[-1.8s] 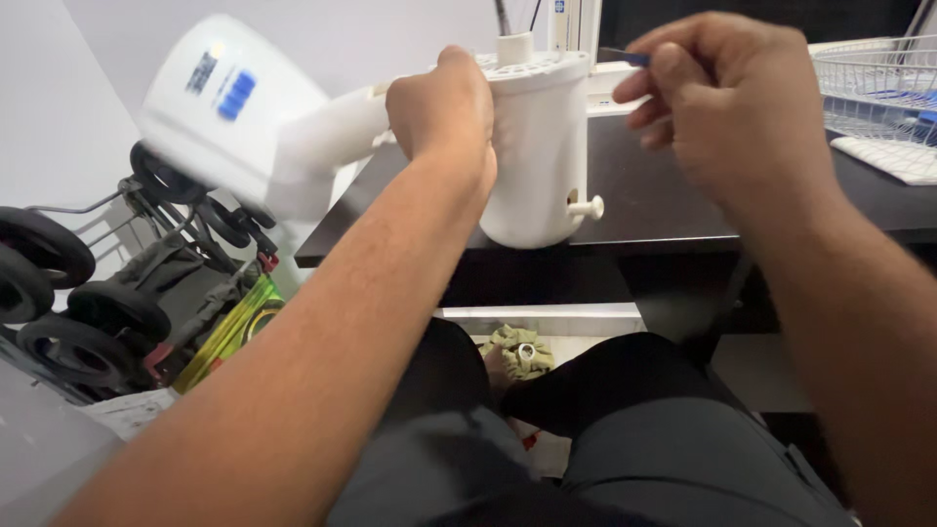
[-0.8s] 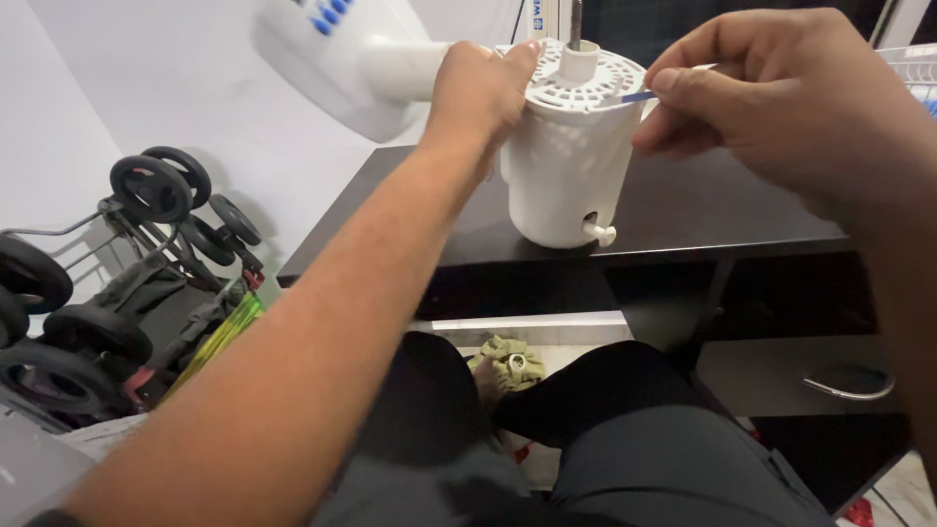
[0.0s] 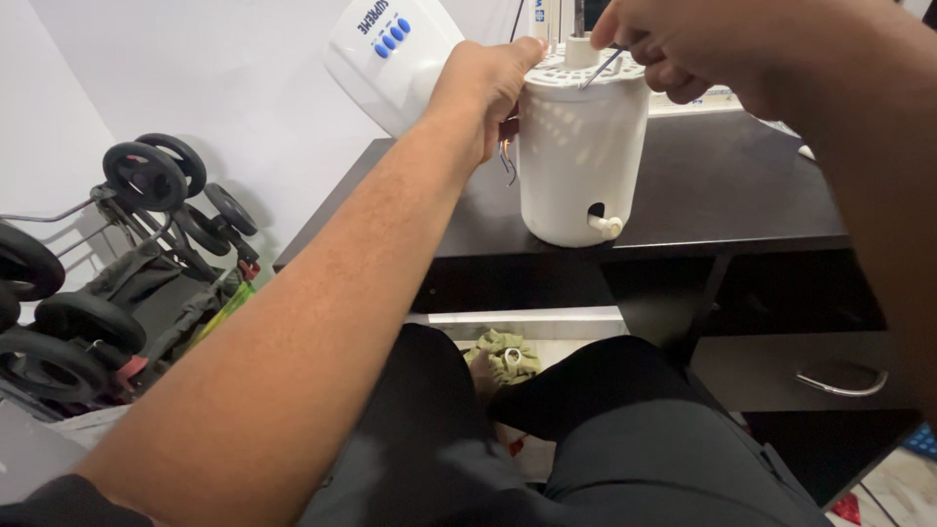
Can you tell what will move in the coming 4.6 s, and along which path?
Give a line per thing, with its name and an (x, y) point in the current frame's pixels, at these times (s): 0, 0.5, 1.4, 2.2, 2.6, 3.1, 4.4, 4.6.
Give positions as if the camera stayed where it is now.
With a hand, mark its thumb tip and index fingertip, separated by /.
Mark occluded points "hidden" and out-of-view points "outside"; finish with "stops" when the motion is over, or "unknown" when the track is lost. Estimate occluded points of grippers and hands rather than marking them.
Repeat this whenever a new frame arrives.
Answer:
right hand: (620, 36)/(629, 56) (620, 19)/(613, 39) (596, 24)/(592, 44) (614, 24)/(619, 54) (610, 27)/(609, 44) (611, 31)/(600, 39) (638, 40)/(645, 75) (609, 36)/(622, 61)

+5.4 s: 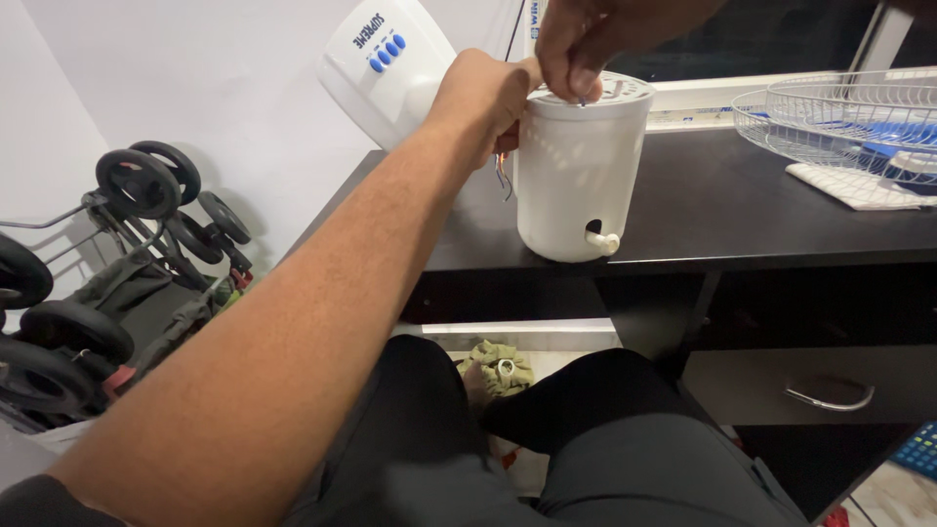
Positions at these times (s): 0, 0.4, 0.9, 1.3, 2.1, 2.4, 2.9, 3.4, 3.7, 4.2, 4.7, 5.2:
round white perforated motor cover: (597, 92) (570, 86) (571, 88) (579, 84) (579, 79) (580, 77) (580, 79) (581, 81) (582, 80) (584, 80) (586, 80) (576, 78)
small blue screwdriver: (581, 100) (587, 90) (587, 101) (592, 97) (602, 88) (600, 87) (596, 86) (607, 77) (615, 70) (606, 75) (606, 83) (622, 70)
left hand: (543, 64)/(538, 99) (533, 57)/(529, 89) (542, 48)/(538, 96) (553, 69)/(556, 85) (583, 114)/(524, 79) (585, 110)/(515, 77) (588, 115)/(514, 78) (585, 118)/(515, 81) (582, 114)/(519, 79) (583, 109)/(548, 83) (591, 108)/(558, 90) (583, 101)/(557, 84)
right hand: (556, 69)/(566, 84) (612, 89)/(614, 71) (609, 102)/(615, 94) (610, 99)/(618, 90) (618, 70)/(629, 67) (620, 84)/(634, 84) (616, 66)/(626, 62) (654, 15)/(660, 36) (642, 49)/(643, 57) (623, 51)/(631, 65) (610, 71)/(623, 61) (624, 95)/(633, 96)

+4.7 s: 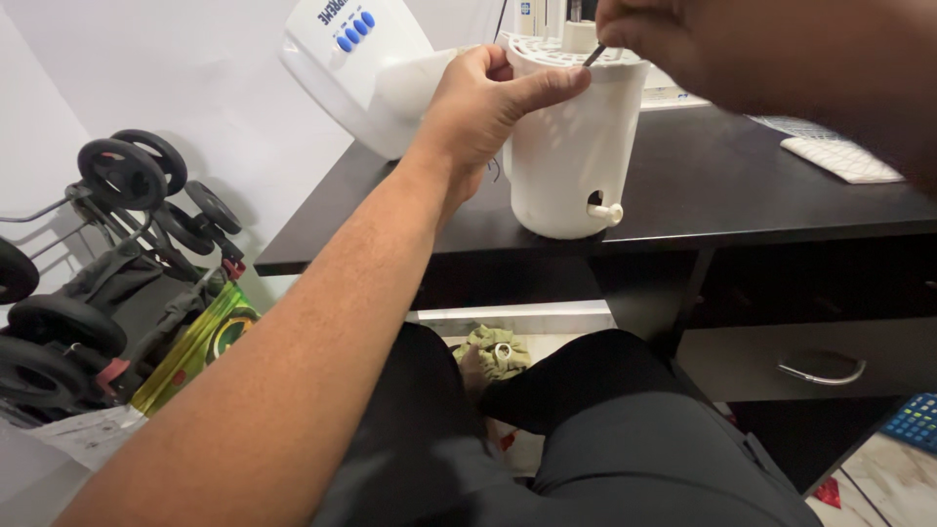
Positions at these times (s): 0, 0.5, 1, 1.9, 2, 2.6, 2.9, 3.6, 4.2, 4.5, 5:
white table fan body: (545, 143) (540, 142) (546, 141) (544, 129) (540, 125) (534, 138) (535, 139) (537, 145) (534, 142) (534, 143) (537, 157)
small blue screwdriver: (596, 54) (613, 39) (632, 21) hidden hidden hidden hidden hidden hidden hidden hidden
left hand: (580, 82)/(547, 64) (572, 74)/(546, 59) (568, 73)/(538, 67) (544, 50)/(542, 72) (545, 48)/(518, 51) (548, 79)/(552, 14) (558, 74)/(552, 8) (625, 83)/(567, 42) (611, 86)/(574, 34) (616, 76)/outside (608, 91)/(536, 9)
right hand: (600, 42)/(614, 31) (614, 66)/(624, 66) (679, 6)/(665, 29) (578, 138)/(571, 122) (575, 141)/(568, 125) (575, 167)/(567, 126) (575, 167)/(570, 131) (562, 161)/(569, 126) (547, 167)/(561, 124) (540, 164)/(558, 126) (617, 150)/(584, 123)

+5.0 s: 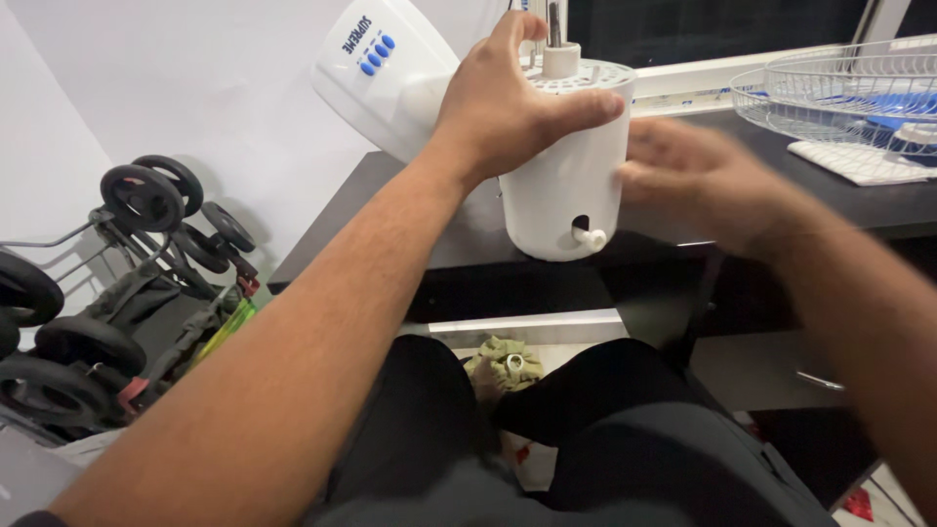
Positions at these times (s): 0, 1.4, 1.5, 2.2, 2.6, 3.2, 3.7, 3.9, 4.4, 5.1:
white table fan body: (542, 173) (540, 176) (538, 178) (540, 177) (546, 174) (556, 174) (554, 177) (545, 181) (550, 161) (541, 135)
round white perforated motor cover: (568, 75) (562, 77) (558, 78) (566, 74) (577, 66) (592, 61) (588, 55) (592, 55) (497, 97) (400, 139)
small blue screwdriver: hidden (633, 55) (630, 60) (636, 72) (665, 66) (714, 55) (636, 244) hidden hidden hidden
left hand: (609, 108)/(537, 31) (609, 114)/(540, 39) (612, 109)/(542, 37) (609, 108)/(575, 67) (627, 93)/(585, 27) (644, 94)/(572, 24) (636, 88)/(566, 45) (628, 90)/(561, 29) (595, 19)/(592, 15) (366, 111)/(398, 123)
right hand: (620, 165)/(587, 138) (632, 39)/(654, 31) (633, 52)/(654, 37) (639, 58)/(644, 75) (665, 57)/(668, 73) (749, 32)/(734, 54) (678, 133)/(657, 143) (573, 178)/(652, 119) (528, 213)/(645, 107) (544, 190)/(630, 90)

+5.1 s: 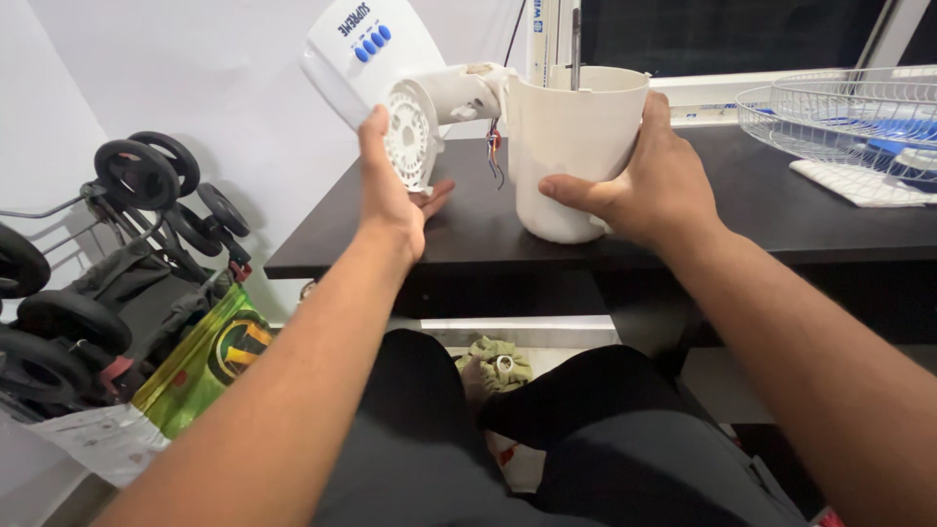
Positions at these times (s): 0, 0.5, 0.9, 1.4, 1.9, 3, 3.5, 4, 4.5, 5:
white table fan body: (548, 139) (551, 137) (554, 132) (539, 145) (549, 137) (555, 154) (560, 155) (566, 156) (564, 155) (559, 153)
round white perforated motor cover: (410, 136) (410, 139) (421, 107) (427, 53) (466, 59) (490, 109) (497, 116) (501, 148) (498, 133) (491, 113)
left hand: (379, 107)/(408, 120) (339, 123)/(423, 121) (383, 108)/(427, 105) (398, 77)/(447, 72) (434, 68)/(479, 87) (460, 112)/(486, 130) (464, 113)/(480, 138) (458, 119)/(483, 130) (448, 113)/(482, 126) (439, 111)/(474, 136)
right hand: (548, 192)/(635, 100) (554, 191)/(632, 96) (555, 188)/(631, 97) (555, 210)/(624, 105) (587, 210)/(651, 81) (644, 179)/(691, 124) (640, 175)/(680, 138) (651, 174)/(675, 143) (677, 149)/(686, 148) (660, 147)/(672, 153)

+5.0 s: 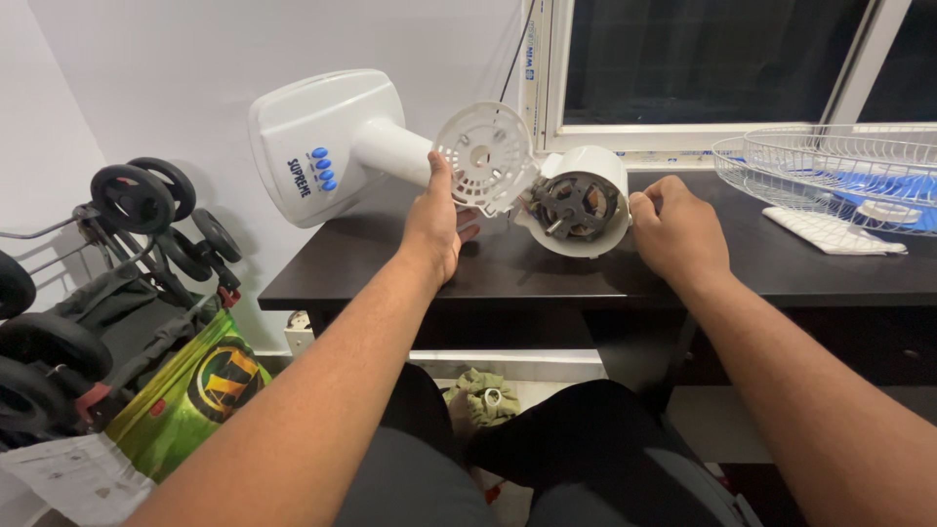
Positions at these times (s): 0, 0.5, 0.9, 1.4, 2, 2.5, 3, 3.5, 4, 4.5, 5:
white table fan body: (545, 196) (550, 200) (555, 201) (434, 175) (493, 196) (491, 194) (492, 193) (493, 193) (502, 186) (547, 182) (549, 198)
round white perforated motor cover: (482, 157) (493, 169) (498, 178) (519, 175) (906, 123) (891, 147) (877, 174) (877, 174) (877, 174) hidden hidden
left hand: (433, 154)/(465, 176) (442, 155)/(474, 176) (452, 157)/(477, 182) (459, 162)/(485, 181) (467, 170)/(485, 213) (465, 188)/(475, 203) (450, 182)/(460, 198) (454, 186)/(458, 198) (475, 141)/(484, 171) (530, 135)/(541, 161) (534, 155)/(534, 175)
right hand: (638, 196)/(650, 201) (634, 194)/(642, 210) (586, 175)/(586, 201) (576, 183)/(565, 210) (910, 147)/(878, 162) (917, 165)/(878, 176) (898, 166)/(853, 181) (701, 238)/(710, 225) (697, 243)/(725, 236) (728, 253)/(732, 247) (724, 241)/(732, 231)

